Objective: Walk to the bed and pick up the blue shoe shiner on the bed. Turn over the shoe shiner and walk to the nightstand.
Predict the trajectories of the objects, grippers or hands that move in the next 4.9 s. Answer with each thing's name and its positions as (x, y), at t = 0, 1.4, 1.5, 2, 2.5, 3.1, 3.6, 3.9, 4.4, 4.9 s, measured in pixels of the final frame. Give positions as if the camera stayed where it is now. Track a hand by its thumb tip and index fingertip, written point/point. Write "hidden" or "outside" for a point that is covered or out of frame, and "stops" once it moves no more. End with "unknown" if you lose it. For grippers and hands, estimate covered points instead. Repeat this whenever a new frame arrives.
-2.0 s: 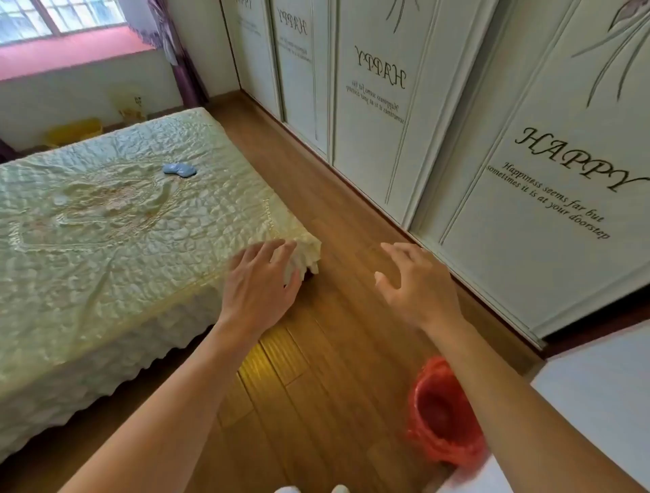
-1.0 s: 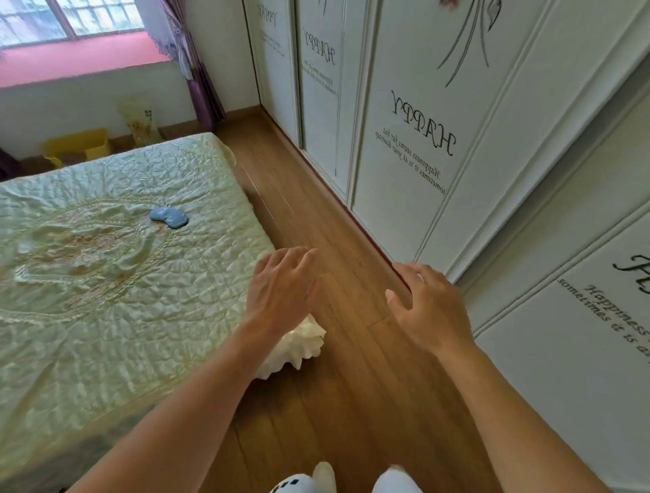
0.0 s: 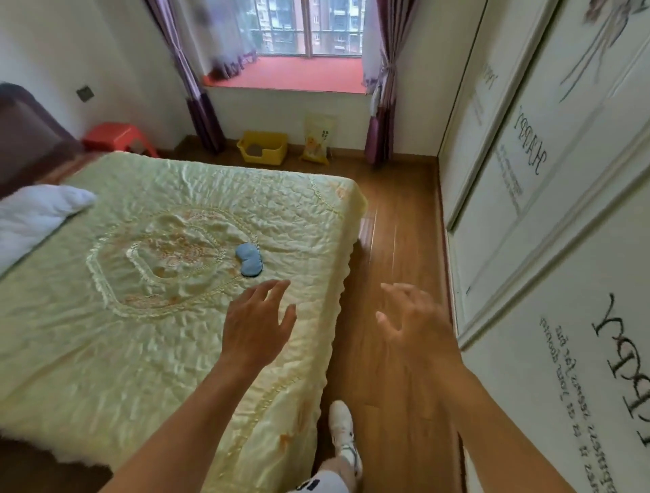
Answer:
blue shoe shiner with black underside: (249, 259) (249, 259) (249, 259) (249, 259) (244, 260) (228, 228) (219, 179) (224, 167) (221, 165) (210, 162)
left hand: (292, 308)/(285, 284) (236, 218)/(221, 223) (237, 237)/(223, 242) (257, 277)/(246, 280) (259, 281)/(243, 283) (237, 234)/(231, 235) (228, 182)/(228, 185) (221, 172)/(219, 169) (209, 164)/(213, 162) (211, 158)/(204, 171)
right hand: (377, 314)/(384, 285) (269, 195)/(255, 191) (268, 210)/(255, 207) (264, 261)/(248, 254) (257, 267)/(244, 266) (224, 227)/(228, 226) (200, 174)/(198, 174) (220, 155)/(206, 152) (233, 160)/(220, 165) (222, 146)/(214, 157)

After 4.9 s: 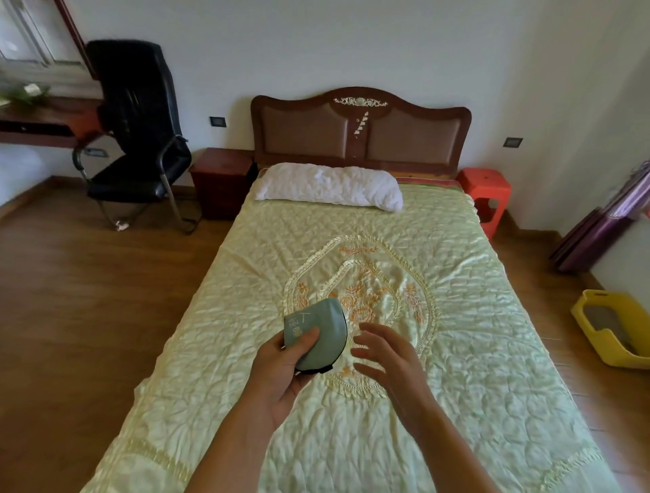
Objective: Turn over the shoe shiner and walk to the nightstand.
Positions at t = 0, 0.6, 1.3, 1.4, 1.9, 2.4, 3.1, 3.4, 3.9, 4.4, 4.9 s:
blue shoe shiner with black underside: (317, 335) (265, 358) outside outside outside outside outside outside outside outside (83, 132)
left hand: (318, 336)/(317, 329) (264, 358)/(265, 351) outside outside outside outside outside outside outside outside (76, 124)/(83, 129)
right hand: (364, 338)/(357, 328) (296, 359)/(290, 364) outside outside outside outside outside outside outside outside (90, 124)/(93, 134)

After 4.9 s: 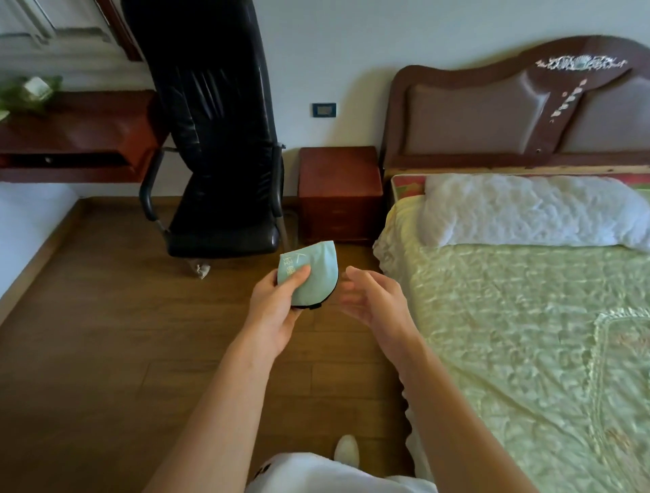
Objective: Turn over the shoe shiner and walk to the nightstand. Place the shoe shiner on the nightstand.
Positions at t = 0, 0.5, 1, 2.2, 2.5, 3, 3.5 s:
blue shoe shiner with black underside: (309, 274) (332, 178) (329, 109) (338, 127) (335, 156) (335, 163) (335, 162)
left hand: (307, 271)/(299, 263) (331, 173)/(328, 172) (328, 101)/(325, 106) (337, 123)/(334, 125) (333, 154)/(332, 153) (334, 164)/(327, 157) (339, 171)/(336, 163)
right hand: (345, 271)/(338, 281) (358, 178)/(352, 191) (353, 105)/(350, 114) (355, 124)/(358, 125) (355, 172)/(356, 167) (349, 177)/(351, 175) (349, 178)/(351, 175)

